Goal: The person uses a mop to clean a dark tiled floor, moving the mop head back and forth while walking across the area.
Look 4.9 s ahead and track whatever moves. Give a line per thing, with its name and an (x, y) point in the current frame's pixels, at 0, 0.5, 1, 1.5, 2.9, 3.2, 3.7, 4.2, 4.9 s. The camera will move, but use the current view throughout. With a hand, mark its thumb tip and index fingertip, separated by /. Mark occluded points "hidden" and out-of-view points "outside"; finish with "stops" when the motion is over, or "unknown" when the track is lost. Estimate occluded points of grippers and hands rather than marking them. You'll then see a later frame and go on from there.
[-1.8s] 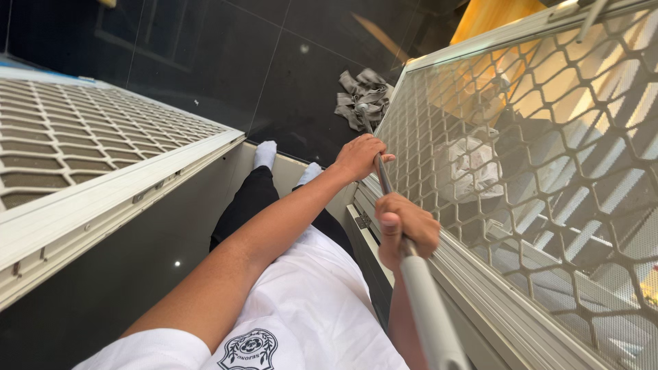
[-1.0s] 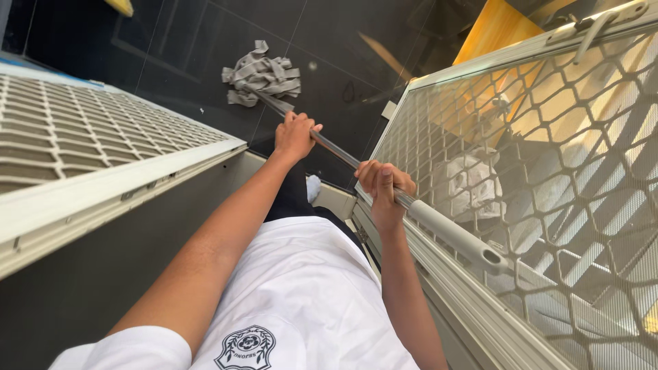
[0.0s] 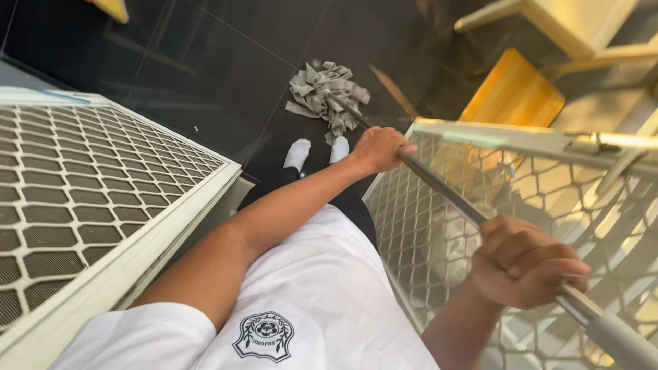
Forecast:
gray strip mop with metal handle: (409, 160) (326, 134) (409, 139) (404, 125) (394, 104) (396, 72) (456, 95) outside (371, 33)
left hand: (416, 149)/(396, 156) (323, 119)/(316, 126) (406, 124)/(393, 132) (404, 114)/(386, 121) (375, 111)/(378, 100) (344, 99)/(343, 74) (429, 111)/(434, 99) (287, 12)/(285, 2) (380, 83)/(381, 76)
right hand: (584, 275)/(523, 271) (422, 196)/(404, 209) (542, 231)/(506, 250) (537, 217)/(489, 222) (514, 161)/(521, 156) (481, 113)/(454, 145) (639, 112)/(555, 148) outside/(355, 30) outside/(369, 25)

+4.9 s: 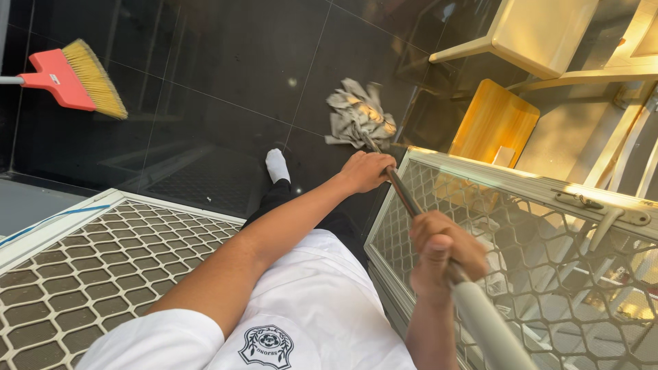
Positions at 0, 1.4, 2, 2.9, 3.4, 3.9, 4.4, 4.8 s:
gray strip mop with metal handle: (394, 178) (337, 127) (312, 60) outside outside outside outside outside
left hand: (392, 177)/(391, 169) (342, 127)/(341, 120) (300, 74)/(292, 58) outside outside outside outside outside
right hand: (449, 249)/(426, 259) (474, 210)/(439, 219) (451, 46)/(435, 87) outside outside outside outside outside

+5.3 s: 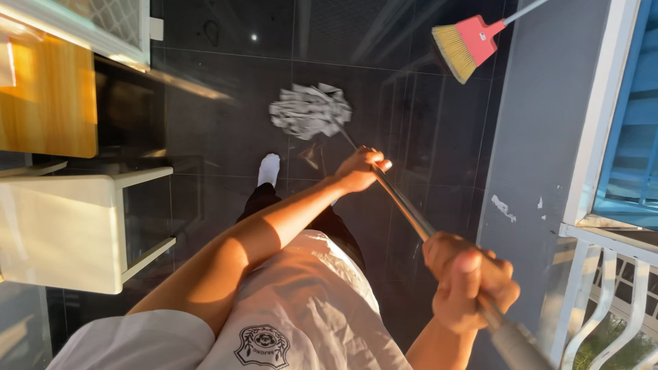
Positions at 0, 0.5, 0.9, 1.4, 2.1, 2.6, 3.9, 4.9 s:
gray strip mop with metal handle: (378, 175) (394, 167) (341, 140) (414, 150) (298, 100) (343, 104) (428, 146) (491, 164)
left hand: (388, 164)/(378, 169) (393, 157)/(382, 156) (340, 132)/(338, 129) (424, 150)/(412, 155) (301, 109)/(307, 102) (359, 107)/(350, 119) (410, 140)/(400, 132) (454, 158)/(441, 159)
right hand: (475, 254)/(458, 287) (518, 241)/(495, 247) (437, 172)/(436, 184) (497, 211)/(480, 231) (436, 83)/(408, 122) (518, 124)/(480, 159) (577, 176)/(547, 203) outside/(631, 230)

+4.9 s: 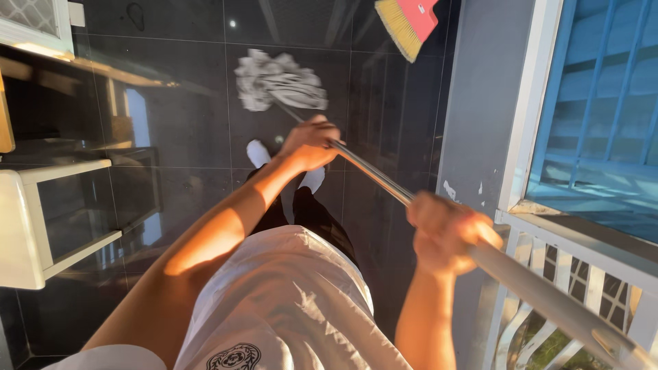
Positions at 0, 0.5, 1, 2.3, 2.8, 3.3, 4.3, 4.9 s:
gray strip mop with metal handle: (343, 151) (364, 126) (328, 90) (286, 47) (289, 51) (435, 51) (354, 55) (269, 76)
left hand: (341, 144)/(328, 146) (378, 129)/(373, 133) (358, 109)/(342, 120) (326, 81)/(311, 90) (294, 73)/(288, 53) (424, 83)/(421, 74) (370, 88)/(368, 81) (302, 89)/(282, 96)
right hand: (459, 232)/(445, 228) (477, 216)/(458, 229) (438, 165)/(399, 193) (331, 44)/(343, 103) (403, 29)/(395, 79) outside/(628, 81) (509, 3)/(479, 91) (344, 77)/(353, 108)

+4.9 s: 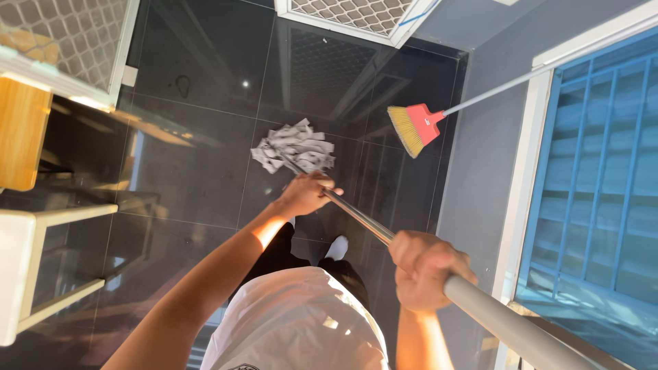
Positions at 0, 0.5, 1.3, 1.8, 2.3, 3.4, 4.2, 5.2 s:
gray strip mop with metal handle: (335, 198) (390, 254) (407, 301) (324, 251) (410, 282) (404, 256) (307, 198) (332, 205)
left hand: (343, 195)/(323, 196) (387, 233)/(375, 235) (401, 268)/(385, 272) (316, 219)/(310, 224) (408, 253)/(393, 258) (385, 230)/(381, 227) (302, 181)/(302, 180) (333, 187)/(327, 195)
right hand: (443, 260)/(430, 265) (523, 321)/(498, 347) (463, 352)/(451, 362) (442, 305)/(418, 323) (489, 356)/(472, 362) (521, 330)/(504, 350) (396, 234)/(394, 260) (451, 263)/(436, 279)

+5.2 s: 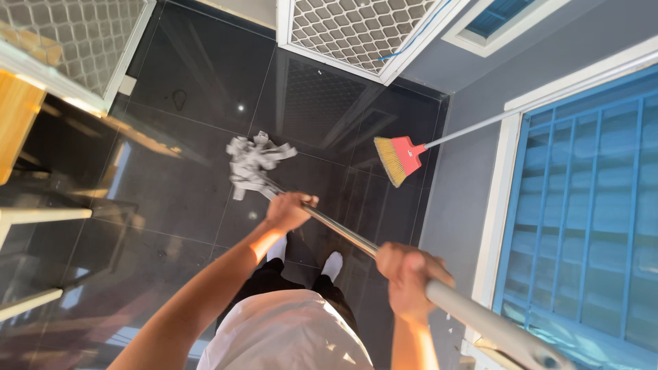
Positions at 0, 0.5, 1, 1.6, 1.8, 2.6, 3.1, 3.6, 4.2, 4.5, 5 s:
gray strip mop with metal handle: (313, 212) (355, 228) (393, 244) (337, 221) (383, 237) (369, 237) (355, 229) (415, 257) (275, 202) (267, 199) (352, 183)
left hand: (316, 200)/(310, 207) (351, 210)/(342, 218) (392, 229)/(373, 233) (331, 204)/(323, 211) (376, 220)/(366, 226) (366, 230)/(352, 230) (347, 213)/(334, 222) (412, 250)/(392, 252) (272, 198)/(268, 191) (275, 195)/(269, 174) (365, 185)/(360, 180)
right hand: (419, 262)/(407, 281) (492, 280)/(475, 306) (515, 331)/(495, 334) (466, 253)/(455, 280) (540, 300)/(517, 324) (498, 302)/(484, 323) (492, 284)/(474, 302) (504, 336)/(500, 362) (364, 236)/(357, 260) (348, 232)/(342, 256) (407, 230)/(415, 226)

